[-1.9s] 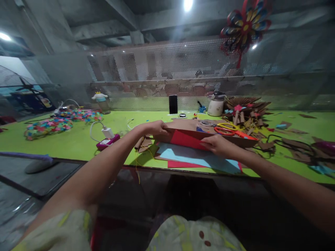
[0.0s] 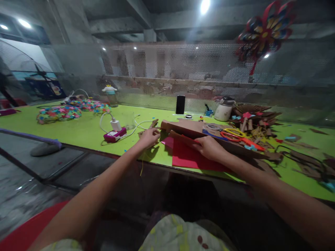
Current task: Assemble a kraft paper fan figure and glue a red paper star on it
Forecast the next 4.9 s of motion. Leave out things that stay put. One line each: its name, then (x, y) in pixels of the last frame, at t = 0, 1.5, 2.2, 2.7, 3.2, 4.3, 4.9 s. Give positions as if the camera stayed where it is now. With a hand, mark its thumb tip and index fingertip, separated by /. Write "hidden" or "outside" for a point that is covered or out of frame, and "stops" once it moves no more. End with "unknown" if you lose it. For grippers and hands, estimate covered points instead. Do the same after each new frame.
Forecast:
red paper sheet: (184, 141) (205, 147) (208, 138) (205, 143) (210, 157) (205, 165) (202, 168)
stack of kraft paper sheets: (204, 135) (199, 132) (195, 128) (197, 130) (199, 142) stops
light blue paper sheet: hidden (205, 162) (211, 145) (209, 159) (236, 168) stops
left hand: (161, 136)/(162, 135) (190, 147)/(188, 148) (198, 143)/(188, 148) (195, 144)/(188, 149) (193, 159)/(193, 160) (180, 163)/(183, 167) (174, 171)/(183, 168)
right hand: (193, 146)/(194, 148) (232, 170)/(225, 146) (236, 142)/(231, 146) (248, 167)/(239, 163) (232, 168)/(220, 162) (239, 177)/(233, 176) (241, 185)/(232, 179)

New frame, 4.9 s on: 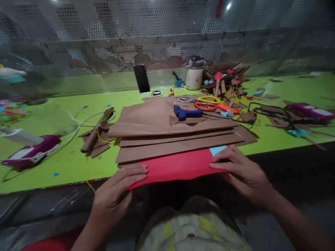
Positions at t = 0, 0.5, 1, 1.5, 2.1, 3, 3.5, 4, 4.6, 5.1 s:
red paper sheet: (175, 167) (174, 155) (175, 157) (174, 158) (175, 158) (178, 152) (174, 157) (174, 158) (176, 159) (174, 160)
left hand: (137, 187)/(148, 179) (144, 166)/(141, 165) (144, 162)/(134, 145) (146, 167)/(146, 161) (147, 167)/(150, 163) (161, 173)/(182, 163) (182, 188)/(184, 166) (181, 191)/(183, 168) (168, 190)/(174, 170) (152, 187)/(160, 175)
right hand: (224, 172)/(213, 170) (212, 154)/(217, 162) (212, 155)/(216, 161) (210, 154)/(216, 159) (211, 154)/(211, 148) (200, 181)/(191, 164) (191, 184)/(184, 166) (199, 184)/(189, 168) (213, 178)/(205, 164) (190, 186)/(181, 170)

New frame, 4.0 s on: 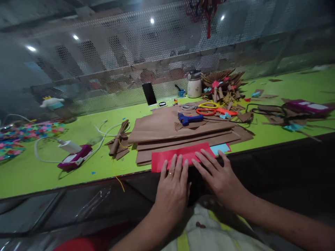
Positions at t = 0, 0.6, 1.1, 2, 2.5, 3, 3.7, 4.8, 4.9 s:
red paper sheet: (181, 155) (182, 156) (180, 157) (178, 152) (182, 156) (179, 161) (174, 133) (177, 138) (177, 138)
left hand: (188, 182)/(188, 163) (178, 181)/(181, 165) (164, 179)/(170, 168) (170, 170)/(172, 164) (162, 174)/(166, 168) (153, 183)/(161, 176) (148, 144)/(153, 144) (180, 161)/(183, 153) (180, 163)/(183, 154)
right hand: (203, 177)/(193, 163) (215, 171)/(206, 159) (194, 176)/(186, 164) (179, 164)/(180, 163) (212, 159)/(207, 157) (222, 160)/(211, 159) (207, 133)/(199, 135) (220, 121)/(218, 122) (218, 122)/(216, 122)

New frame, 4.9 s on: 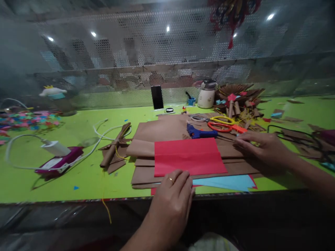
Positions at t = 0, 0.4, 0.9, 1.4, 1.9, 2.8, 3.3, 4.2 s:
red paper sheet: (188, 158) (187, 157) (187, 161) (192, 171) (191, 171) (185, 169) stops
left hand: (190, 193)/(195, 181) (188, 198)/(195, 184) (189, 203)/(195, 188) (204, 224)/(195, 185) (200, 223)/(193, 185) (193, 206)/(195, 182) (193, 204)/(195, 183) (198, 207)/(198, 185)
right hand: (240, 143)/(236, 143) (236, 146)/(231, 147) (211, 163)/(217, 160) (217, 170)/(218, 170) (215, 171)/(213, 171) (211, 164)/(213, 164) (215, 202)/(202, 185) (216, 209)/(211, 182)

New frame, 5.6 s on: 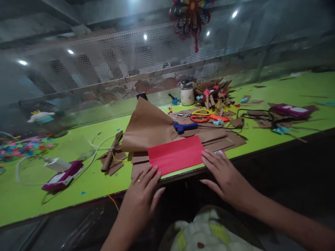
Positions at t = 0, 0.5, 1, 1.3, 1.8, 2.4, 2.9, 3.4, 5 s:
red paper sheet: (176, 155) (175, 156) (175, 155) (176, 154) (165, 162) (170, 157) (173, 158) (170, 159) (174, 157)
left hand: (160, 189)/(163, 173) (150, 148)/(146, 150) (156, 156)/(150, 149) (154, 158)/(150, 155) (145, 149)/(133, 131) (168, 153)/(171, 147) (168, 154)/(173, 151) (173, 151)/(166, 150) (175, 151)/(175, 141)
right hand: (204, 180)/(201, 159) (206, 178)/(201, 159) (208, 176)/(203, 159) (216, 150)/(213, 139) (191, 151)/(189, 154) (211, 113)/(214, 119) (217, 117)/(219, 116) unknown

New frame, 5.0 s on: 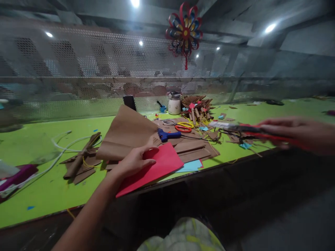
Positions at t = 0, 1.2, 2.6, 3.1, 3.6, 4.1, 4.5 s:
orange utility knife: hidden (204, 163) (198, 170) (183, 175) (173, 180) (163, 186) (154, 191)
left hand: (155, 160)/(157, 150) (167, 166)/(177, 161) (170, 165)/(177, 163) (169, 166)/(177, 164) (168, 167)/(177, 164) (169, 168)/(177, 164) (170, 172)/(176, 167)

